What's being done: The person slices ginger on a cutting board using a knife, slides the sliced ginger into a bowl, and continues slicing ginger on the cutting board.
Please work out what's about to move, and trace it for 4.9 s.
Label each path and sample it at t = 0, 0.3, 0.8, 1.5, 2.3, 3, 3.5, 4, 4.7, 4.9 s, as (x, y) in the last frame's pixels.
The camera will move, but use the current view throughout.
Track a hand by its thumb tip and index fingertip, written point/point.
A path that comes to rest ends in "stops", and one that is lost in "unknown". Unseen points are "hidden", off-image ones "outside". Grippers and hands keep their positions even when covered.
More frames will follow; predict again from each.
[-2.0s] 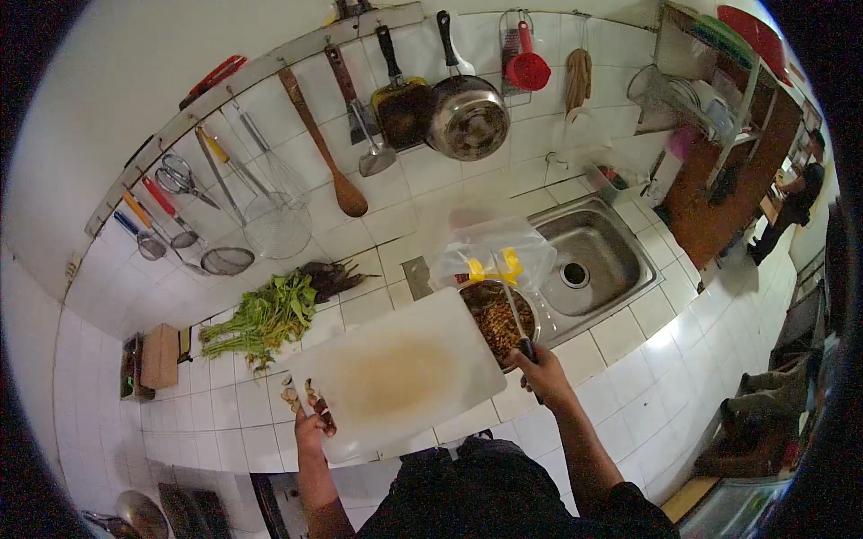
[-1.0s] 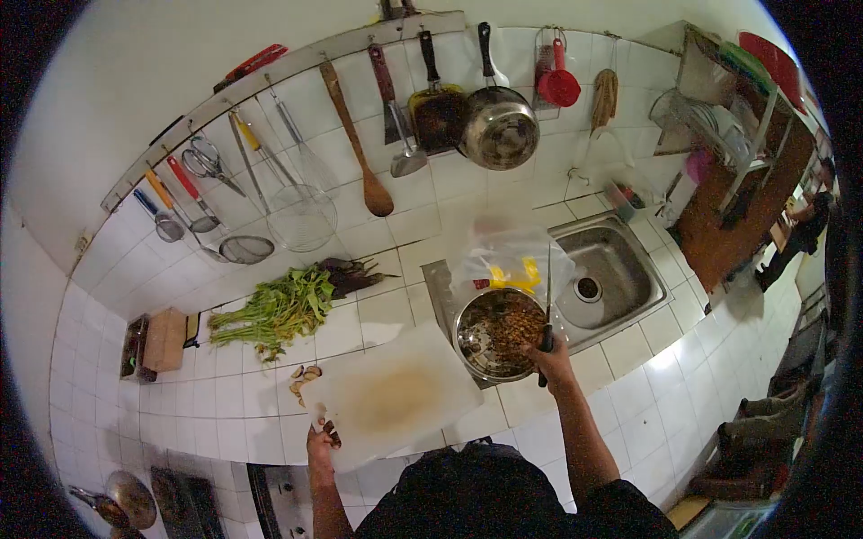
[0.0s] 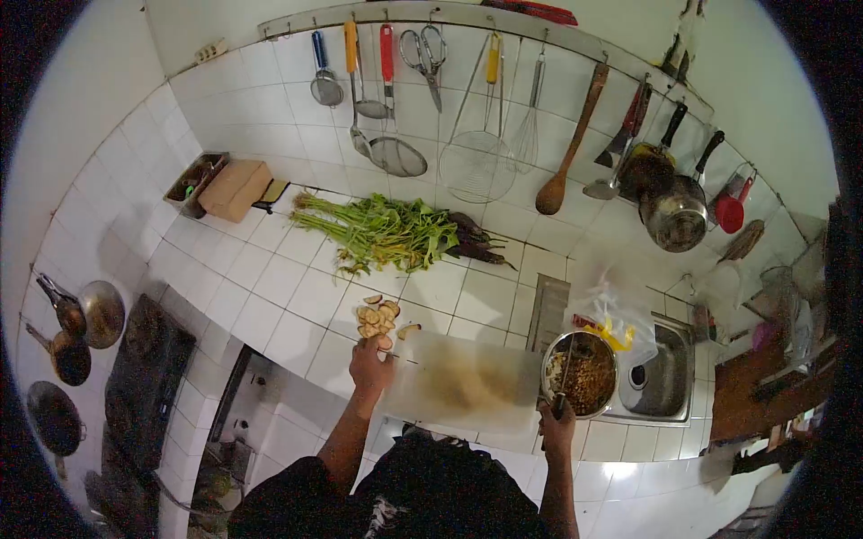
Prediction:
black-handled kitchen knife: (562, 381) (552, 383) (556, 391) (485, 405) (475, 414) (471, 407) (480, 416) (470, 415) stops
dark-skinned ginger piece: (383, 342) (383, 342) (378, 350) (455, 377) stops
left hand: (389, 356)/(383, 339) (389, 348)/(384, 332) (383, 358)/(376, 347) (451, 384)/(456, 368) stops
right hand: (543, 403)/(548, 406) (530, 407)/(538, 410) (539, 412)/(542, 417) (491, 429)/(490, 445) (482, 432)/(483, 446) (472, 423)/(476, 431) (485, 433)/(483, 444) (475, 435)/(472, 447) (483, 433)/(481, 442) (476, 433)/(474, 444)

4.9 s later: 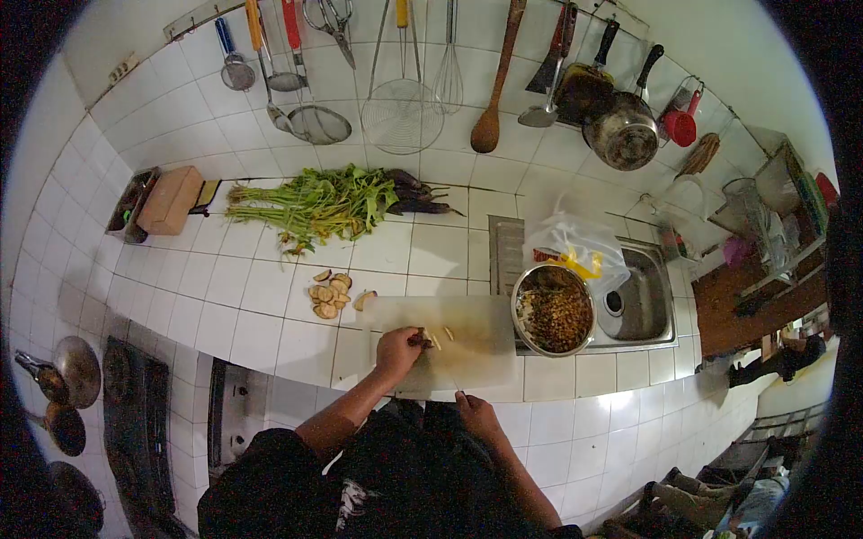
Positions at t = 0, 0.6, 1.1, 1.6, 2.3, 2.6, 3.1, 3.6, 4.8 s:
black-handled kitchen knife: (449, 375) (441, 370) (449, 372) (442, 378) (447, 375) (441, 377) (435, 371) (452, 360) (482, 389)
dark-skinned ginger piece: (427, 337) (425, 338) (424, 338) (423, 340) (425, 339) (424, 338) (423, 338) (427, 338) (456, 335)
left hand: (421, 341)/(420, 332) (420, 342)/(420, 334) (423, 340)/(422, 331) (420, 342)/(417, 339) (424, 342)/(418, 339) (419, 343)/(416, 341) (422, 342)/(417, 340) (426, 343)/(421, 338) (456, 328)/(458, 317)
right hand: (458, 392)/(460, 404) (446, 382)/(449, 394) (457, 389)/(460, 401) (449, 394)/(449, 405) (454, 387)/(455, 403) (448, 391)/(448, 407) (438, 380)/(438, 393) (459, 388)/(465, 397) (489, 423)/(499, 425)

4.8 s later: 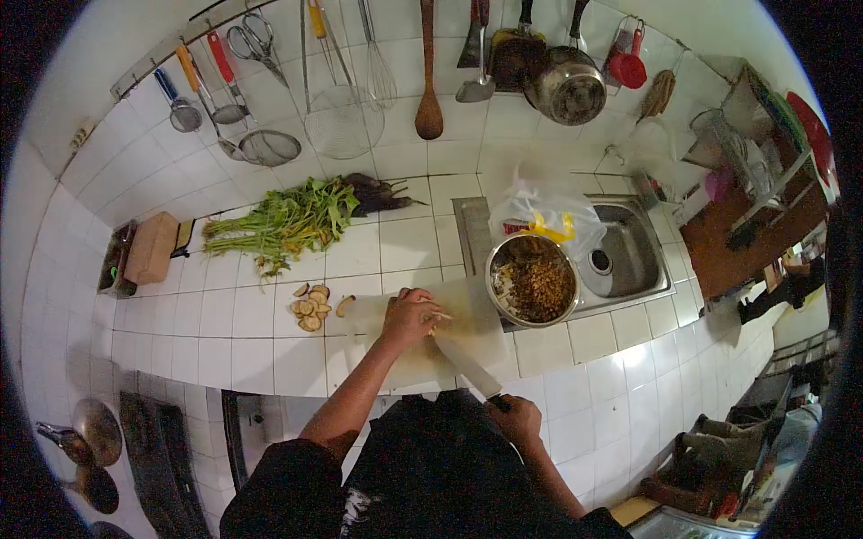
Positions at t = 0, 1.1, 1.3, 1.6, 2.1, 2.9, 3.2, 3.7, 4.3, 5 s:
black-handled kitchen knife: (472, 372) (487, 352) (486, 353) (488, 353) (486, 357) (482, 349) (483, 346) (489, 345) (481, 359) (479, 359)
dark-skinned ginger piece: (436, 323) (427, 328) (423, 329) (424, 328) (434, 330) (395, 312) (393, 311) (441, 325) stops
left hand: (434, 316)/(434, 305) (421, 343)/(429, 321) (418, 343)/(429, 323) (418, 338)/(423, 323) (433, 337)/(438, 323) (400, 317)/(396, 311) (396, 315)/(390, 308) (441, 329)/(440, 321) stops
right hand: (485, 405)/(497, 406) (511, 385)/(519, 383) (510, 386)/(517, 385) (511, 387)/(518, 386) (508, 390)/(516, 387) (505, 383)/(512, 383) (506, 381)/(513, 380) (507, 373)/(510, 382) (493, 372)/(499, 386) (493, 374)/(498, 388)

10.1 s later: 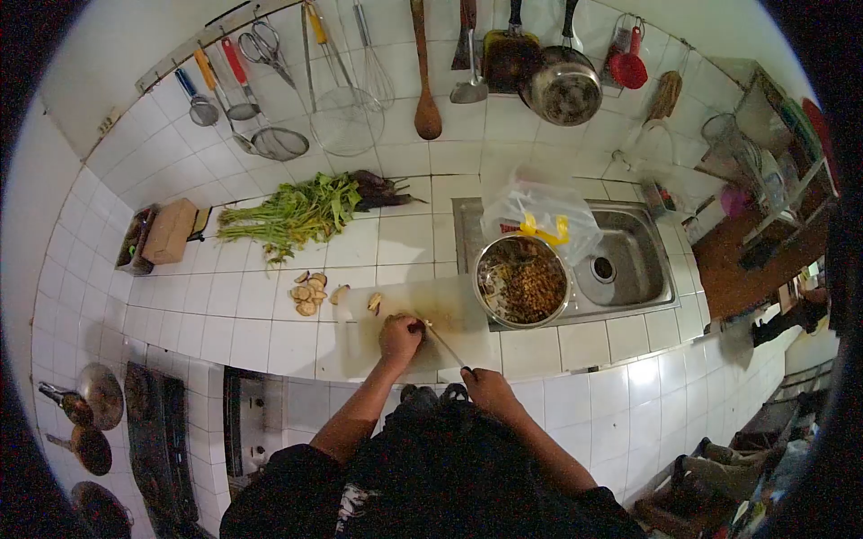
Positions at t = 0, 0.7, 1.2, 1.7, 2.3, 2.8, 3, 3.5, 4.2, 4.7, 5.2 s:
black-handled kitchen knife: (452, 353) (451, 354) (452, 357) (463, 352) (471, 357) (451, 358) (463, 350) (448, 358) (448, 361) (446, 361) (441, 358)
dark-skinned ginger piece: (426, 323) (426, 323) (429, 325) (440, 321) stops
pale ginger strips: (375, 305) (375, 305) (375, 305) (375, 305) (375, 305) (375, 305) (375, 305) (373, 303) (374, 303) (409, 327) (409, 326)
left hand: (418, 329)/(415, 322) (418, 328)/(415, 322) (419, 329)/(417, 322) (431, 328)/(425, 318) (442, 318)/(426, 297) (413, 315)/(409, 314) (396, 319)/(392, 316) (375, 314)/(369, 309) (378, 313)/(374, 312) (410, 330)/(409, 323) (406, 329)/(406, 324)
right hand: (464, 371)/(472, 381) (461, 370)/(472, 381) (463, 372)/(472, 385) (473, 377)/(483, 386) (483, 390)/(496, 393) (468, 385)/(478, 393) (476, 370)/(486, 384) (467, 381)/(475, 392) (465, 387)/(473, 394) (459, 381)/(468, 394) (453, 373)/(464, 389)

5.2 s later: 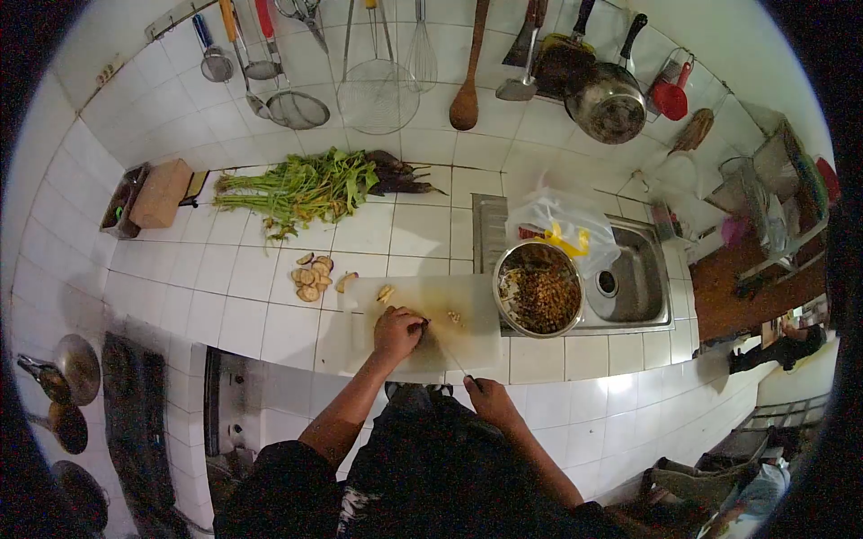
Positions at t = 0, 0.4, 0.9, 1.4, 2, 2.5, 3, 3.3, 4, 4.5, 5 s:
right hand: (467, 378)/(475, 394) (466, 383)/(474, 392) (457, 379)/(461, 393) (458, 381)/(464, 394) (449, 376)/(456, 389) stops

